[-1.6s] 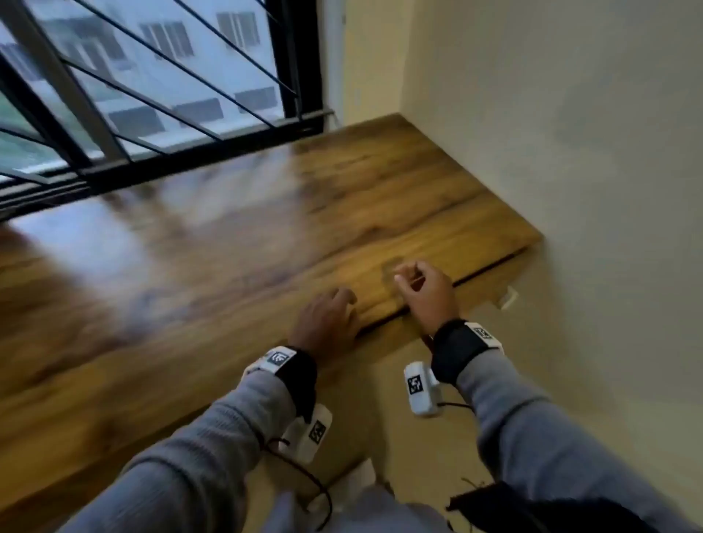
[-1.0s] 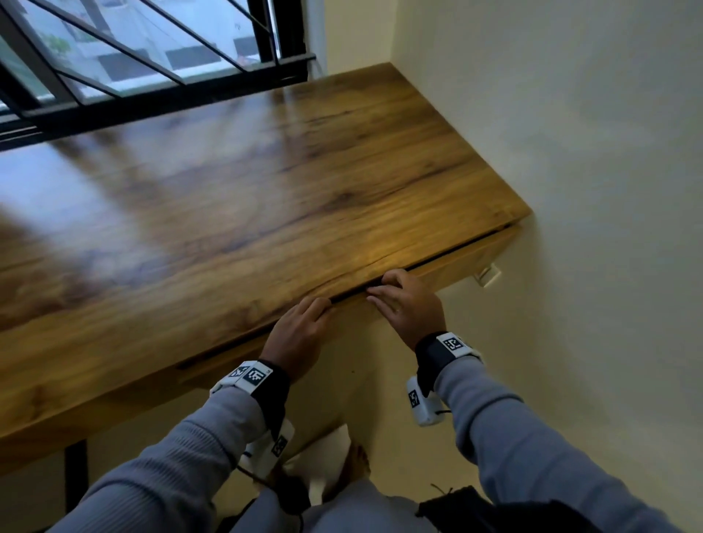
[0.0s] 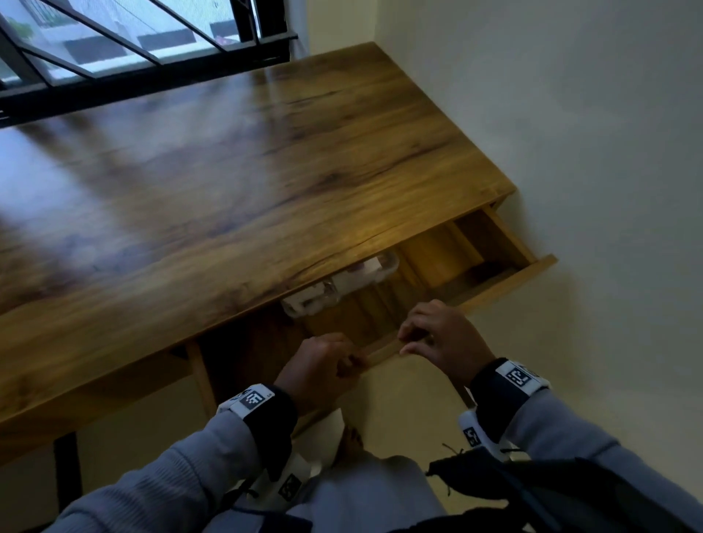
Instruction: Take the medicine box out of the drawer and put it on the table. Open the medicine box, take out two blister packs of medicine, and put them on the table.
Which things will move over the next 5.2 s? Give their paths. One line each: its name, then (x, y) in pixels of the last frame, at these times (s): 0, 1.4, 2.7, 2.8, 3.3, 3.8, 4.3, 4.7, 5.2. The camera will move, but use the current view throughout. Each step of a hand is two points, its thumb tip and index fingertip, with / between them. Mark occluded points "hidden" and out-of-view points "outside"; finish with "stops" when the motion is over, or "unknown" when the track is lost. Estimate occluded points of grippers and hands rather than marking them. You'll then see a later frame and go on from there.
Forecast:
wooden desk drawer: (373, 324) (401, 399) (401, 399) (401, 399) (366, 354) (356, 332) (310, 296) stops
clear plastic medicine box: (341, 286) (365, 322) (90, 190) (90, 190) (90, 190) (90, 190) (90, 190) (90, 190) (14, 155)
left hand: (359, 380)/(367, 362) (309, 366)/(306, 346) (100, 253)/(93, 243) (238, 350)/(242, 345) (346, 439)/(332, 429) (323, 388)/(313, 300) (268, 310)/(258, 270) (272, 306)/(261, 261) (115, 245)/(99, 209)
right hand: (397, 352)/(403, 340) (454, 302)/(448, 291) (218, 187)/(220, 181) (292, 284)/(289, 278) (415, 436)/(422, 404) (374, 352)/(358, 285) (329, 287)/(325, 245) (320, 285)/(314, 248) (186, 205)/(169, 175)

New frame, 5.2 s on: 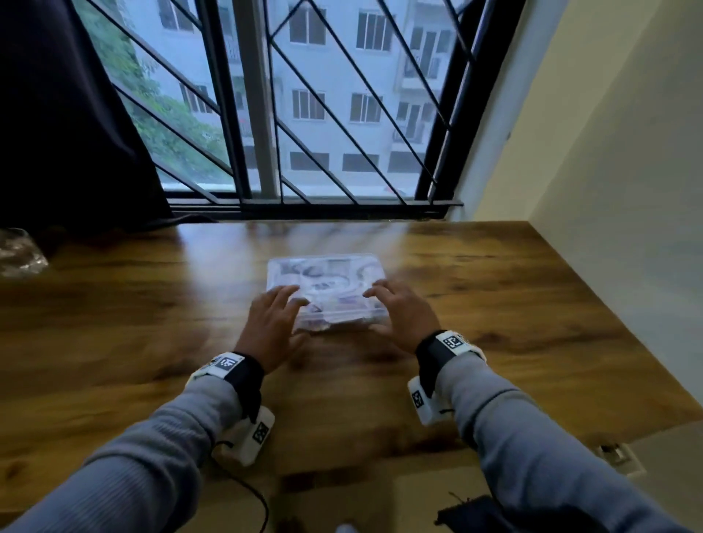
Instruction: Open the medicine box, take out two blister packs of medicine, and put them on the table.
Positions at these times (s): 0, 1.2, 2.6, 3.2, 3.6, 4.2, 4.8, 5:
clear plastic medicine box: (327, 289) (315, 257) (298, 265) (303, 283) (304, 282) (302, 270) (305, 279) (306, 279)
white sachet with purple label: (340, 313) (340, 313) (340, 313) (340, 313) (340, 313) (330, 301) (280, 278) (279, 266)
left hand: (302, 344)/(304, 311) (296, 333)/(291, 305) (289, 326)/(264, 281) (274, 324)/(252, 291) (281, 327)/(251, 285) (273, 320)/(257, 286) (288, 328)/(253, 285) (287, 326)/(250, 284)
right hand: (371, 329)/(366, 301) (358, 325)/(350, 295) (357, 313)/(350, 299) (347, 190)/(341, 184) (331, 240)/(331, 209) (342, 316)/(346, 305) (303, 314)/(308, 309) (346, 305)/(347, 290)

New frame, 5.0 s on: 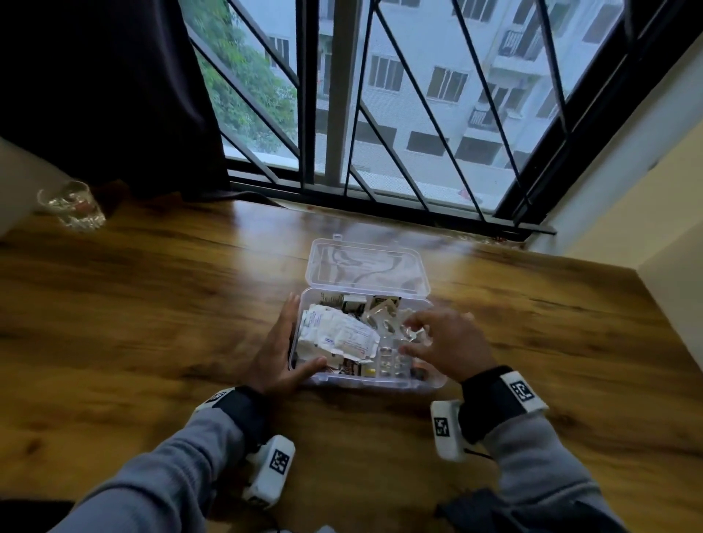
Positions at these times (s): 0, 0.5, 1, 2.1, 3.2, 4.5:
blister pack of orange pills: hidden (389, 361) (389, 361) (389, 361) (395, 353) (476, 339)
beige blister pack: (393, 323) (366, 348) (366, 348) (366, 348) hidden hidden
silver blister pack with two yellow pills: (390, 360) (407, 335) (349, 329) (339, 334) stops
white blister pack of large capsules: hidden (393, 327) (393, 327) (410, 303) (351, 349) (351, 349)
left hand: (327, 357)/(295, 294) (322, 348)/(297, 296) (321, 344)/(295, 295) stops
right hand: (398, 346)/(402, 325) (423, 328)/(423, 326) (369, 319)/(367, 318) (420, 307)/(418, 292) (402, 345)/(402, 337) (486, 366)/(491, 363)

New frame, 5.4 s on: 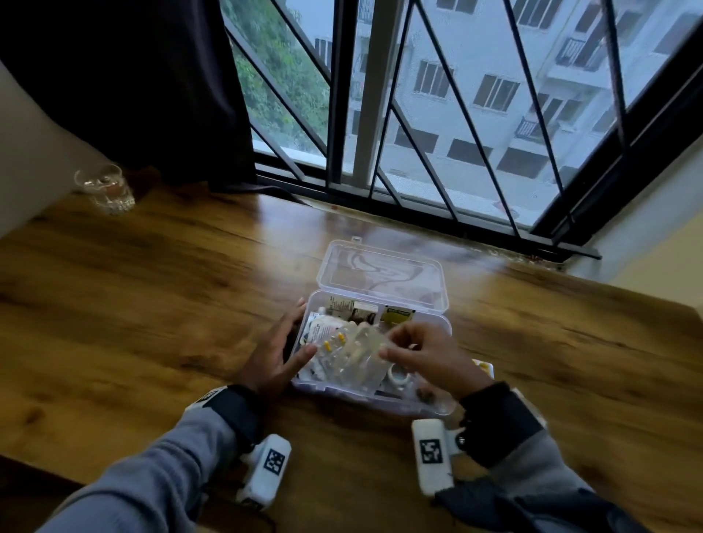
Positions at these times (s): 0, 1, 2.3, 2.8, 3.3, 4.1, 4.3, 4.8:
blue blister pack: hidden hidden (325, 334) (358, 345) (376, 327) (505, 355) (482, 379) (476, 373)
silver blister pack with two yellow pills: (335, 345) (373, 343) hidden hidden (388, 361) stops
white blister pack of large capsules: (362, 357) (434, 359) (434, 359) (434, 359) (434, 359) (434, 359) (434, 359) (434, 352)
left hand: (316, 343)/(308, 300) (307, 337)/(308, 303) (297, 331)/(307, 305) (305, 338)/(306, 305) stops
right hand: (379, 354)/(384, 352) (379, 343)/(382, 325) (313, 350)/(314, 306) (370, 333)/(367, 320) (394, 339)/(395, 335) (520, 368)/(528, 363) (500, 395)/(510, 388) (439, 364)/(449, 352)

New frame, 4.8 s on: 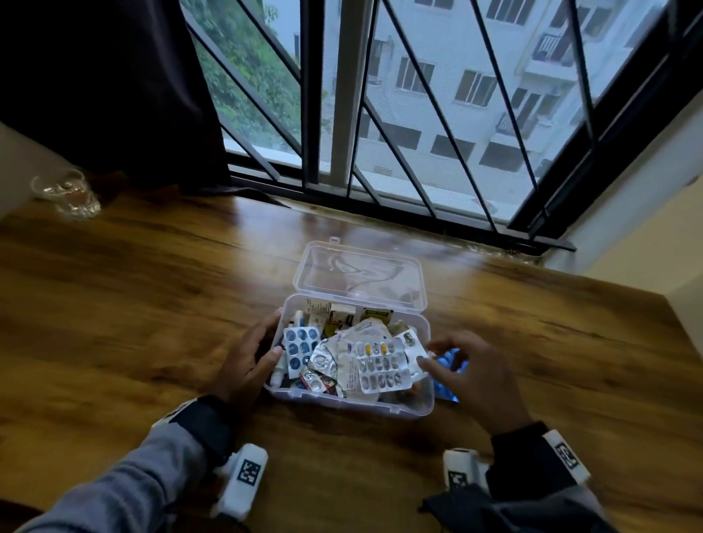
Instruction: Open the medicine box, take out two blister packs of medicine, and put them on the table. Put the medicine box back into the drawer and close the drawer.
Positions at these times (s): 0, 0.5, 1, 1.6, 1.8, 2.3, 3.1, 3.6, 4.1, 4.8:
left hand: (283, 347)/(288, 308) (284, 346)/(284, 309) (279, 344)/(283, 308) (274, 361)/(285, 320) (294, 362)/(294, 314) (305, 402)/(305, 329) (284, 439)/(264, 381) outside outside outside
right hand: (417, 364)/(426, 351) (392, 319)/(399, 311) (428, 299)/(423, 282) (423, 365)/(404, 350) (398, 398)/(386, 370) (386, 430)/(388, 367) (484, 522)/(489, 502) outside outside outside

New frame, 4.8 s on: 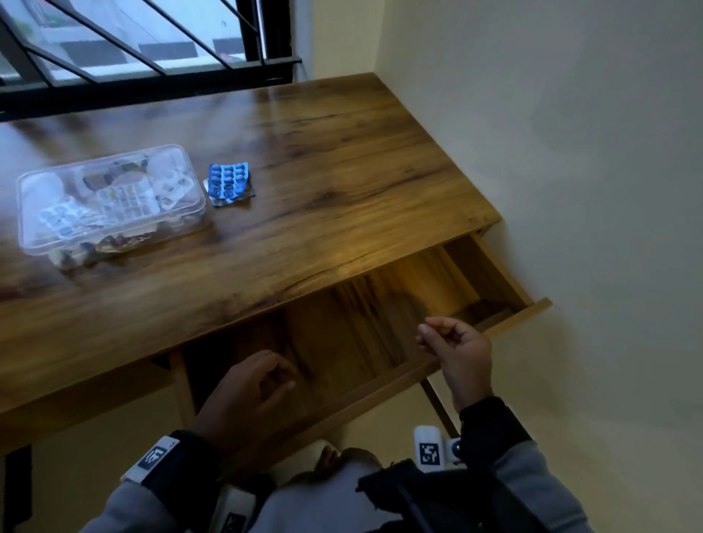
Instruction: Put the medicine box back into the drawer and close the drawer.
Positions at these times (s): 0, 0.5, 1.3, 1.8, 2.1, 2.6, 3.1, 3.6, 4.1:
wooden desk drawer: (362, 346) (362, 346) (362, 346) (362, 346) (362, 346) (362, 346) (362, 346) (362, 346) (369, 379)
clear plastic medicine box: (112, 202) (112, 202) (150, 201) (357, 330) (360, 343) (356, 330) (356, 330) (352, 324) (353, 324)
left hand: (293, 388)/(300, 378) (95, 276)/(90, 273) (66, 258)/(63, 259) (304, 385)/(293, 386) (313, 388)/(299, 384) (309, 370)/(298, 365) (322, 381)/(316, 385) (317, 364)/(307, 375) (351, 442)/(343, 443)
right hand: (425, 332)/(426, 324) (229, 224)/(229, 220) (249, 187)/(248, 181) (441, 316)/(431, 304) (432, 331)/(425, 321) (421, 326)/(417, 316) (429, 343)/(426, 325) (416, 336)/(416, 316) (438, 410)/(441, 392)

